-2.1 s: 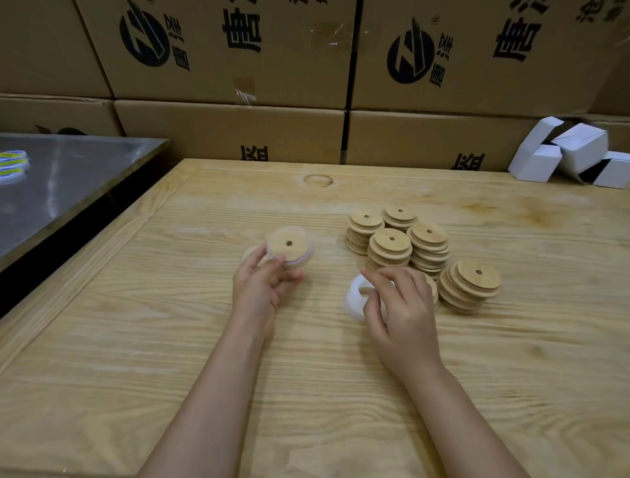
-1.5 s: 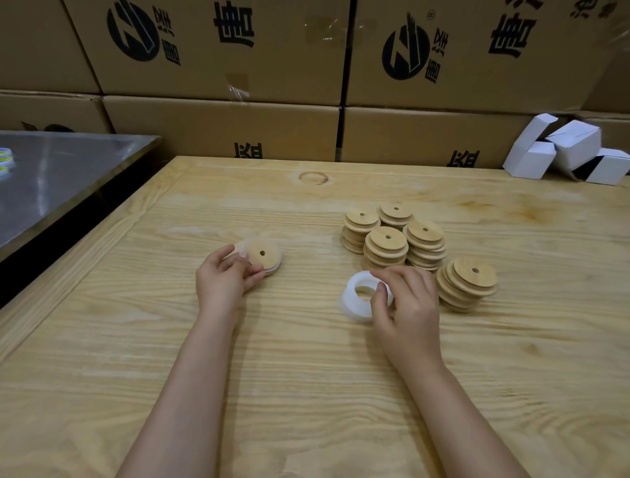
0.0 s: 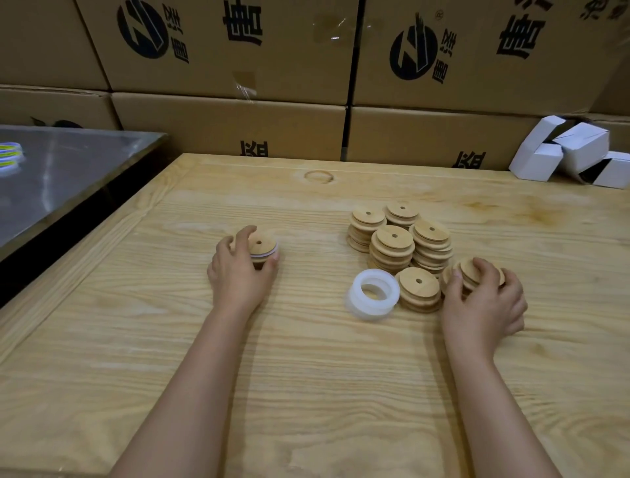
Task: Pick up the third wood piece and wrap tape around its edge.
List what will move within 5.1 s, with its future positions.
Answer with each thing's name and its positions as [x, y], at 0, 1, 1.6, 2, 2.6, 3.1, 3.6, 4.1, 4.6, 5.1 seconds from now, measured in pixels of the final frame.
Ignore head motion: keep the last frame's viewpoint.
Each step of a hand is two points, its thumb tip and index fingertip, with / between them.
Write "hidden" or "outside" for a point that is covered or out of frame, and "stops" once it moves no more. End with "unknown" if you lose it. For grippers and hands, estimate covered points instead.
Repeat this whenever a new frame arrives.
round wooden lid: [480, 273] [326, 273] [331, 280] [324, 272] [349, 277] [352, 282] [350, 286] [345, 282] [346, 277] [357, 275]
translucent white ring: hidden hidden hidden [372, 288] [348, 292] [352, 290] [350, 292] [346, 286] [346, 280] [357, 279]
left hand: [275, 252]/[251, 227] [322, 262]/[319, 254] [326, 268]/[326, 261] [319, 262]/[313, 246] [353, 279]/[358, 259] [345, 278]/[343, 279] [335, 277]/[337, 278] [326, 270]/[327, 271] [325, 267]/[325, 269] [344, 276]/[346, 251]
right hand: [459, 273]/[479, 262] [382, 275]/[379, 264] [375, 292]/[379, 283] [380, 272]/[382, 276] [355, 281]/[358, 280] [364, 277]/[368, 277] [367, 277]/[367, 277] [366, 275]/[368, 278] [364, 276]/[367, 270] [377, 271]/[378, 270]

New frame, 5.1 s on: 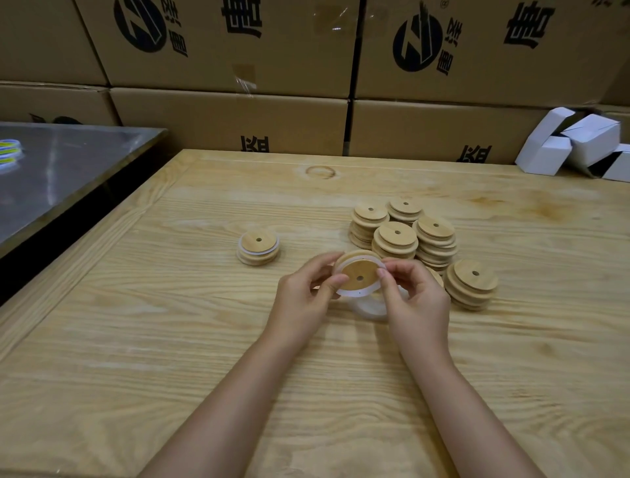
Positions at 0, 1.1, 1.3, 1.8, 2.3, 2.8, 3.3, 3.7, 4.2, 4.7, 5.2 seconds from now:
round wooden lid: [358, 274] [344, 281] [342, 280] [346, 279] [349, 280] [344, 279] [346, 288] [343, 284] [343, 284] [339, 280] [328, 275]
translucent white ring: [358, 277] [345, 285] [344, 283] [347, 283] [350, 283] [345, 282] [347, 289] [346, 287] [344, 285] [341, 282] [330, 277]
left hand: [345, 274]/[347, 249] [347, 273]/[344, 265] [342, 271]/[340, 264] [343, 268]/[342, 265] [339, 272]/[337, 266] [331, 268]/[332, 259] [348, 276]/[341, 266] [339, 272]/[340, 261] [340, 272]/[333, 263] [329, 267]/[329, 259] [317, 258]/[324, 258]
right hand: [379, 269]/[380, 268] [363, 274]/[361, 268] [364, 274]/[366, 276] [369, 269]/[370, 268] [367, 273]/[368, 271] [365, 271]/[365, 270] [365, 276]/[364, 273] [364, 276]/[364, 275] [365, 280]/[364, 278] [364, 275]/[364, 275] [363, 286]/[358, 283]

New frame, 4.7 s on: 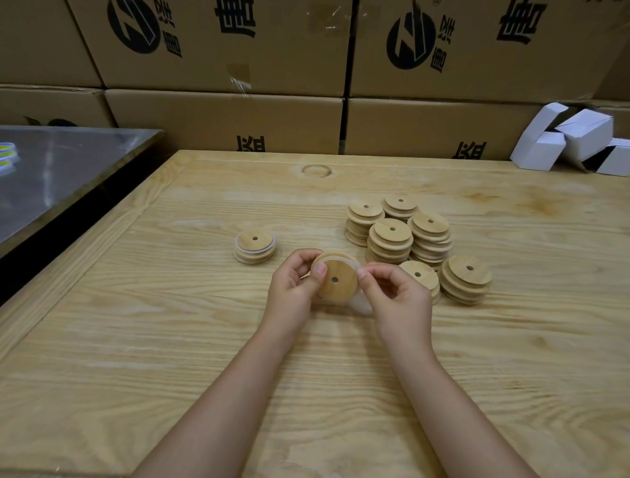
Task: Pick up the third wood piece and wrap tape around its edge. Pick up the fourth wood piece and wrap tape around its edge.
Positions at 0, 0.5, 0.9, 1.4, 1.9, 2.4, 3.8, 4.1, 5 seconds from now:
round wooden lid: [335, 277] [323, 272] [319, 282] [313, 288] [312, 293] [311, 292] [251, 236] stops
round wooden lid: [418, 276] [418, 276] [418, 276] [418, 276] [418, 276] [418, 276] [418, 276] [414, 277] [338, 280]
translucent white ring: [337, 279] [325, 274] [320, 283] [314, 288] [312, 292] [311, 291] [251, 239] stops
left hand: [324, 264]/[325, 256] [312, 256]/[320, 256] [316, 265]/[332, 267] [316, 271]/[333, 279] [320, 277]/[337, 285] [318, 275]/[335, 283] [263, 240]/[227, 226] [253, 233]/[226, 211] [330, 260]/[339, 250]
right hand: [359, 271]/[359, 271] [358, 282]/[354, 280] [359, 290]/[347, 283] [352, 291]/[341, 285] [345, 289]/[340, 287] [348, 288]/[342, 289] [436, 272]/[451, 254] [405, 298]/[414, 259] [358, 291]/[338, 260]

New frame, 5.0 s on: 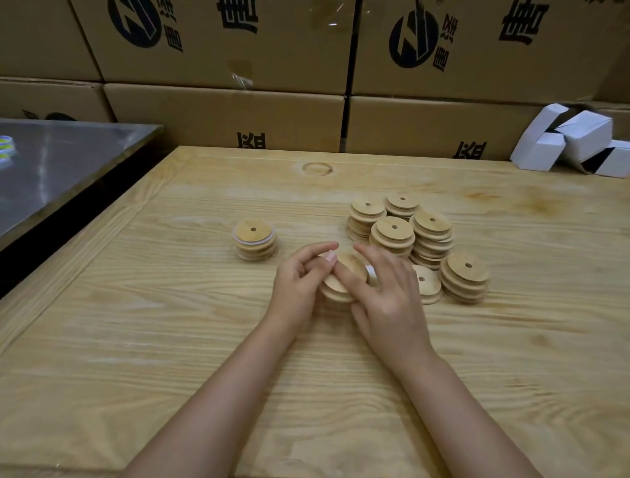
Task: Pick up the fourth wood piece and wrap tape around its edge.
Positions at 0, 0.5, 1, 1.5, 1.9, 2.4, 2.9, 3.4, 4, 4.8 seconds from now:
round wooden lid: [344, 276] [327, 270] [326, 271] [326, 274] [327, 274] [327, 269] [345, 268] [352, 278] [351, 278] [341, 272]
translucent white ring: hidden hidden [370, 285] [375, 283] [377, 280] [385, 269] [349, 281] [352, 281] [350, 281] [340, 273]
left hand: [332, 257]/[341, 247] [315, 253]/[320, 244] [318, 253]/[322, 244] [318, 256]/[320, 247] [319, 255]/[321, 247] [319, 251]/[320, 240] [335, 259]/[330, 260] [343, 265]/[336, 268] [334, 266]/[331, 267] [318, 258]/[316, 264]
right hand: [360, 288]/[340, 257] [360, 286]/[369, 263] [385, 288]/[375, 273] [393, 275]/[393, 269] [397, 272]/[397, 272] [406, 259]/[407, 259] [366, 268]/[363, 267] [369, 266]/[366, 265] [368, 267]/[366, 264] [361, 271]/[362, 274]

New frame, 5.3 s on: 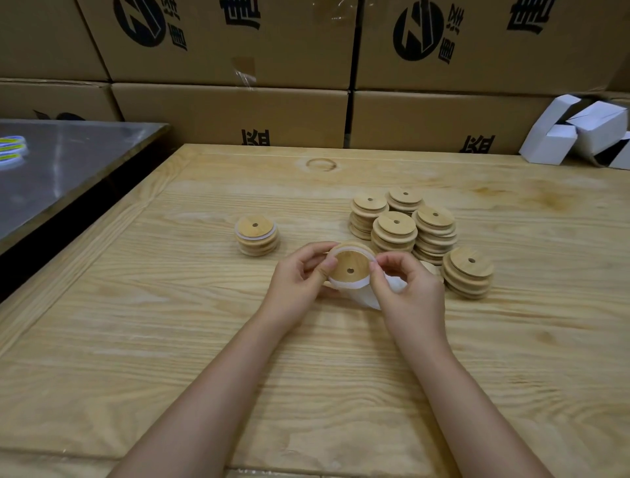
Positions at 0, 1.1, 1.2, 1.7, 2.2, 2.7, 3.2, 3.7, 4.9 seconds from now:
left hand: [333, 258]/[339, 243] [330, 254]/[332, 249] [336, 256]/[336, 248] [333, 255]/[339, 248] [345, 266]/[334, 250] [332, 257]/[332, 247] [342, 272]/[342, 258] [334, 266]/[337, 253] [331, 258]/[337, 246]

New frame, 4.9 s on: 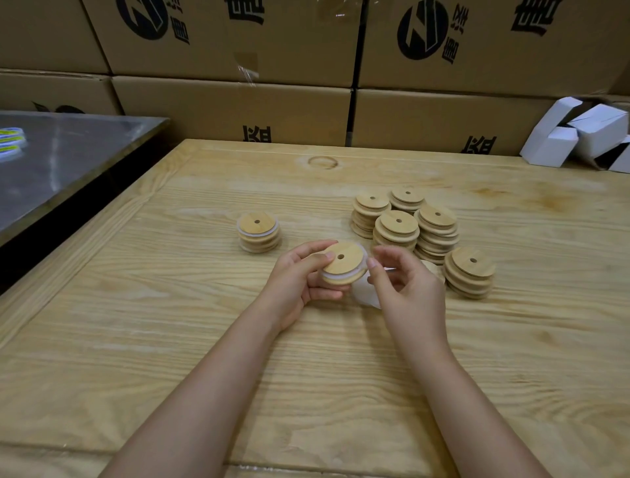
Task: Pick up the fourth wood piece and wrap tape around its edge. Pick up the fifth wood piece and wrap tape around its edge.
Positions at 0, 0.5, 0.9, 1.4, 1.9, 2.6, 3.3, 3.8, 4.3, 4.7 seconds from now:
round wooden lid: [343, 261] [303, 225] [247, 216] [256, 215] stops
round wooden lid: [472, 262] [472, 262] [472, 262] [472, 262] [470, 261] [419, 242] [349, 265] [345, 266] [339, 250] [358, 266]
translucent white ring: [344, 263] [303, 227] [247, 218] [256, 218] stops
translucent white ring: hidden hidden hidden hidden [387, 283] [387, 283] [387, 283] [386, 284] [358, 277] [358, 272]
left hand: [333, 256]/[340, 244] [296, 224]/[287, 206] [242, 212]/[225, 202] [260, 222]/[231, 205] [294, 235]/[293, 245] [317, 239]/[325, 251] [340, 258]/[337, 262] [339, 258]/[339, 254] [330, 250]/[330, 230] [342, 245]/[356, 252]
right hand: [368, 261]/[367, 253] [363, 269]/[363, 255] [372, 269]/[367, 260] [374, 270]/[367, 267] [446, 263]/[478, 247] [394, 252]/[422, 227] [405, 261]/[415, 245] [406, 271]/[410, 269] [373, 262]/[373, 262] [372, 259]/[372, 259]

